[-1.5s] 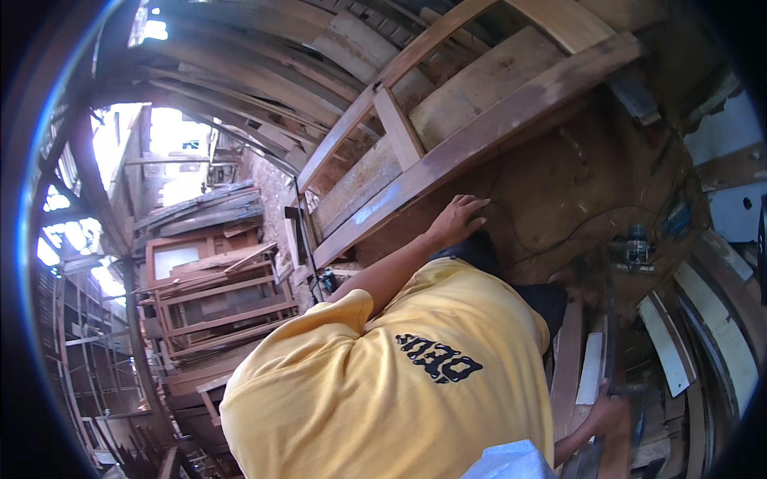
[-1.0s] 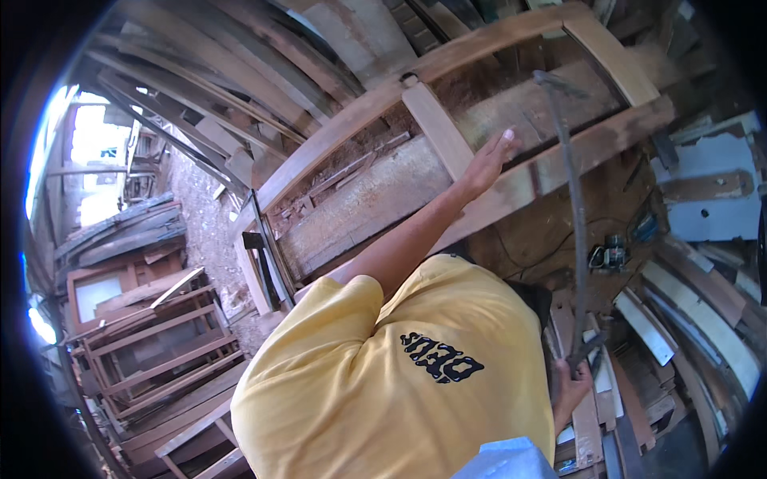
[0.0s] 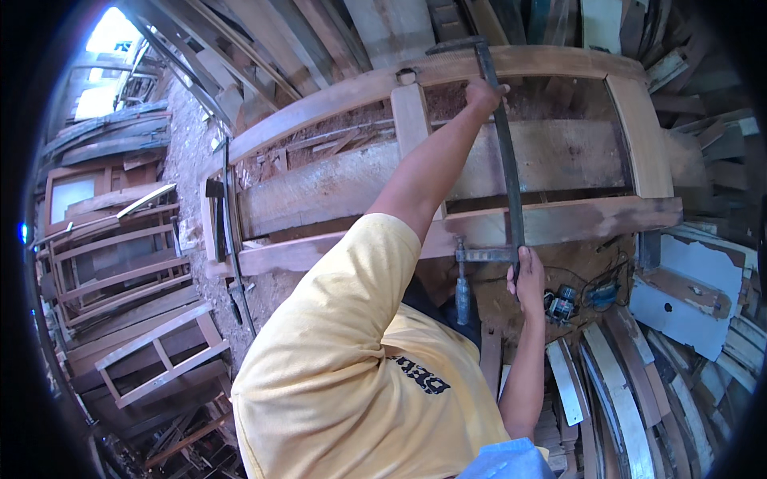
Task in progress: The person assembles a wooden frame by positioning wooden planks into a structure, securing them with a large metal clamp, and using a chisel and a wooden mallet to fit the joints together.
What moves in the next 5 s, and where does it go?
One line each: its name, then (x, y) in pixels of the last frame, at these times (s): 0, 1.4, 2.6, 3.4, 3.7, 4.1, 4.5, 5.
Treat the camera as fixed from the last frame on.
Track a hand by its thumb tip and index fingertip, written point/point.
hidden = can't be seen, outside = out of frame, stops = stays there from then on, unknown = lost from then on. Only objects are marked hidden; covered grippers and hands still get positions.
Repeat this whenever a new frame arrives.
long metal bar clamp: (507, 156) (513, 160) (506, 170) (497, 165) (505, 182) stops
left hand: (503, 88)/(487, 88) (452, 63)/(444, 47) (447, 34)/(442, 41) (440, 29)/(436, 35) (452, 34)/(449, 44) (444, 24)/(441, 33) stops
right hand: (524, 245)/(513, 257) (538, 250)/(532, 259) (490, 267)/(494, 274) (496, 313)/(478, 315) (483, 321)/(487, 317) (485, 316)/(482, 309) (483, 318)/(477, 317) (479, 318)/(488, 311)

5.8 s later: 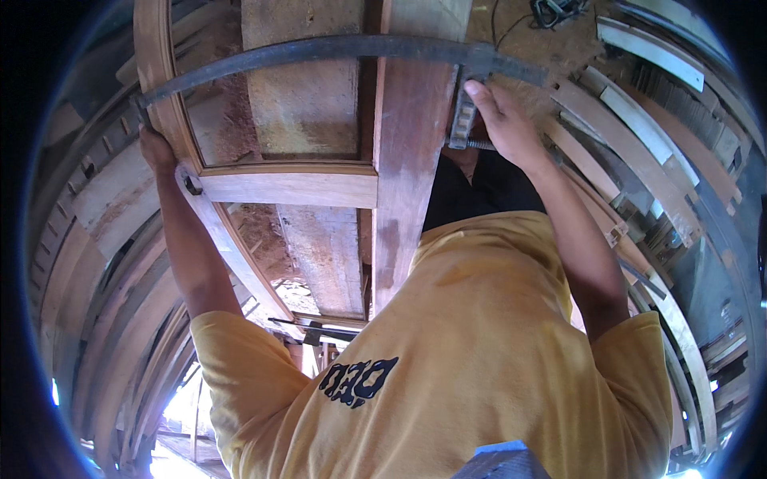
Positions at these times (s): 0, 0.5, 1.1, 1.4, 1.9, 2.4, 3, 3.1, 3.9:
long metal bar clamp: (342, 47) (321, 45) (342, 43) (331, 41) (322, 39) (330, 12) outside outside (274, 6)
left hand: (140, 130)/(152, 125) (143, 124)/(153, 123) (142, 128)/(150, 128) (147, 120)/(157, 122) (144, 121)/(149, 123) (203, 191)/(211, 193) (213, 175)/(223, 157) (215, 171)/(225, 154) (235, 170)/(248, 166)
right hand: (471, 84)/(472, 97) (470, 85)/(476, 99) (548, 142)/(541, 135) (561, 139)/(552, 144) (563, 129)/(556, 139) (534, 146)/(542, 124) (550, 147)/(554, 135) (540, 147)/(542, 131) (523, 102)/(521, 100)

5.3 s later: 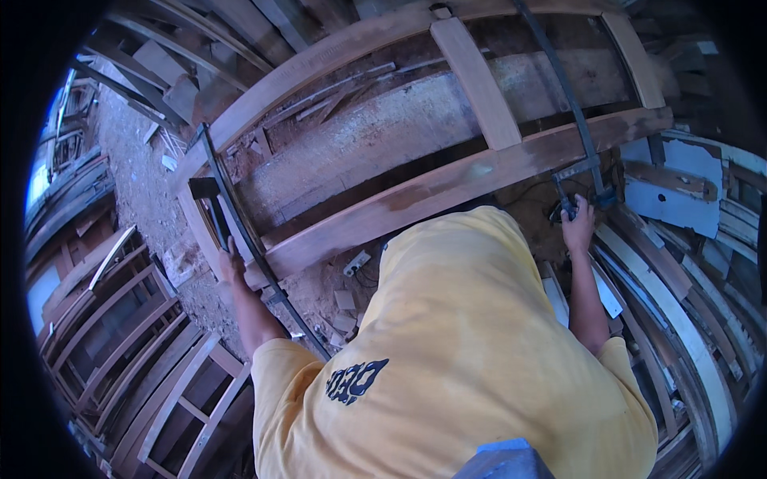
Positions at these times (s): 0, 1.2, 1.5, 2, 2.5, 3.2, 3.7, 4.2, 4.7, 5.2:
dark heavy mallet: (212, 210) (537, 163) (530, 155) (522, 155) (520, 153) (563, 162) (529, 156) (497, 47) (474, 20) (495, 34)
left hand: (229, 238)/(231, 252) (492, 147)/(484, 156) (485, 134)/(476, 152) (489, 129)/(474, 148) (489, 129)/(476, 149) (494, 160)/(487, 160) (494, 164)/(489, 159) (424, 30)/(428, 38) (429, 31)/(433, 38) (431, 30)/(432, 36)
right hand: (564, 210)/(575, 194) (527, 187)/(535, 174) (517, 176)/(524, 166) (519, 173)/(528, 167) (519, 174)/(528, 170) (550, 182)/(556, 180) (524, 178)/(533, 168) (498, 72)/(503, 64) (476, 39)/(484, 31) (496, 45)/(495, 50)

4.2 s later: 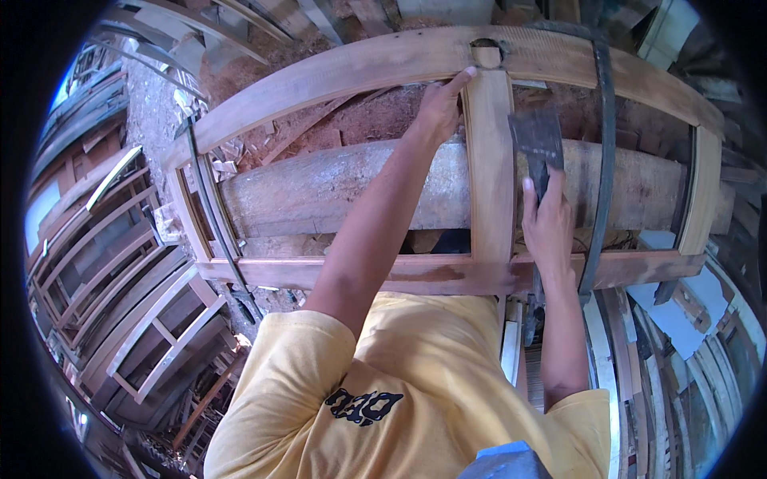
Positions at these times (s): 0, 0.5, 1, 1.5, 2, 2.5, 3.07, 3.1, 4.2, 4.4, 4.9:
dark heavy mallet: (539, 165) (535, 109) (553, 136) (548, 135) (533, 114) (552, 105) (547, 84) (548, 90) (521, 295) (525, 296) (594, 264)
left hand: (468, 69)/(473, 75) (474, 73)/(478, 79) (477, 72)/(478, 74) (474, 71)/(475, 76) (477, 61)/(482, 65) (479, 60)/(478, 63) (477, 60)/(474, 66) (478, 61)/(474, 67) (490, 254)/(488, 230) (495, 254)/(492, 229) (398, 230)/(392, 209)
right hand: (529, 181)/(544, 167) (525, 122)/(543, 111) (549, 136)/(547, 136) (534, 146)/(544, 132) (527, 142)/(539, 118) (542, 124)/(558, 103) (542, 101)/(555, 80) (543, 105)/(556, 84) (509, 309)/(527, 297) (514, 308)/(532, 294) (580, 280)/(602, 268)

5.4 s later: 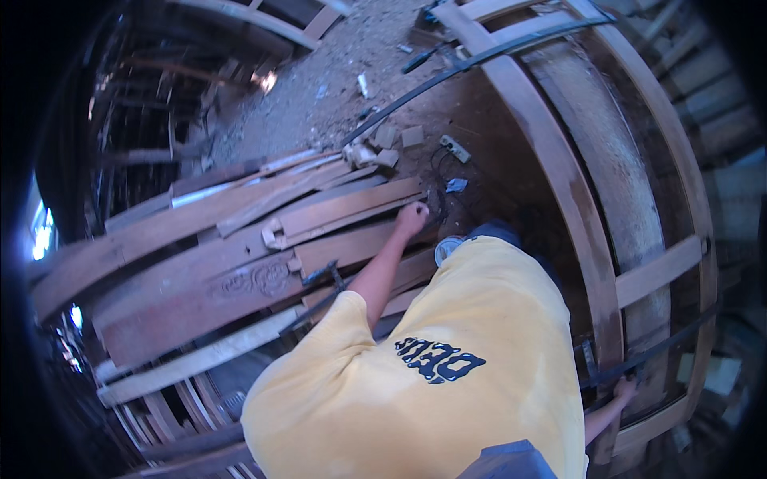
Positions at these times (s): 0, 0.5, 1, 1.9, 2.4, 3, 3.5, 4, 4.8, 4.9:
left hand: (434, 209)/(432, 208) (455, 280)/(454, 279) (478, 158)/(476, 155) (582, 246)/(597, 251) (595, 265)/(628, 280) unknown
right hand: (627, 381)/(636, 380) (649, 351)/(662, 351) (581, 270)/(609, 269) (431, 265)/(430, 267) (464, 327)/(465, 328) (457, 252)/(460, 246) (447, 354)/(445, 353) stops

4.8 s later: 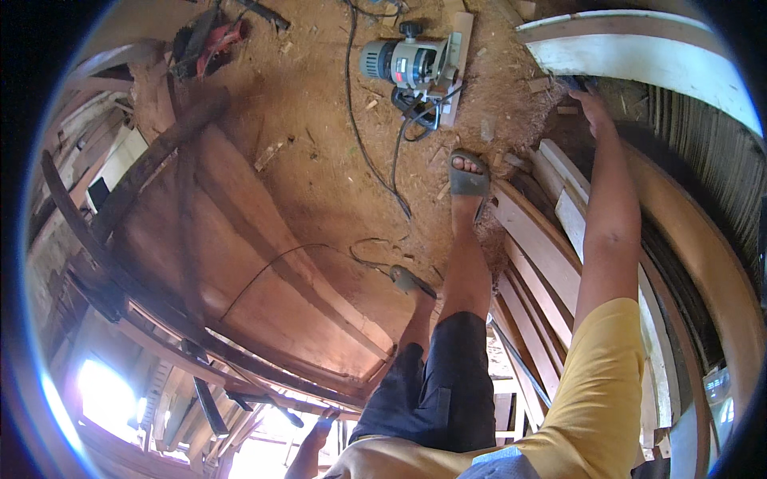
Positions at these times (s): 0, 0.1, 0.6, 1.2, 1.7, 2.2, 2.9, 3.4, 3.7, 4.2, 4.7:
black-handled hand saw: (575, 84) (563, 82) (564, 93) (520, 242) outside (254, 448) (265, 440) (268, 439) (269, 438) (271, 431) (270, 430)
right hand: (570, 91)/(583, 83) (562, 91)/(574, 83) (570, 111)/(576, 107) (561, 325)/(612, 256) outside (252, 467)/(242, 456) (261, 452)/(256, 442) (262, 453)/(258, 443) (264, 455)/(259, 445) (265, 452)/(259, 443) (266, 447)/(260, 438)

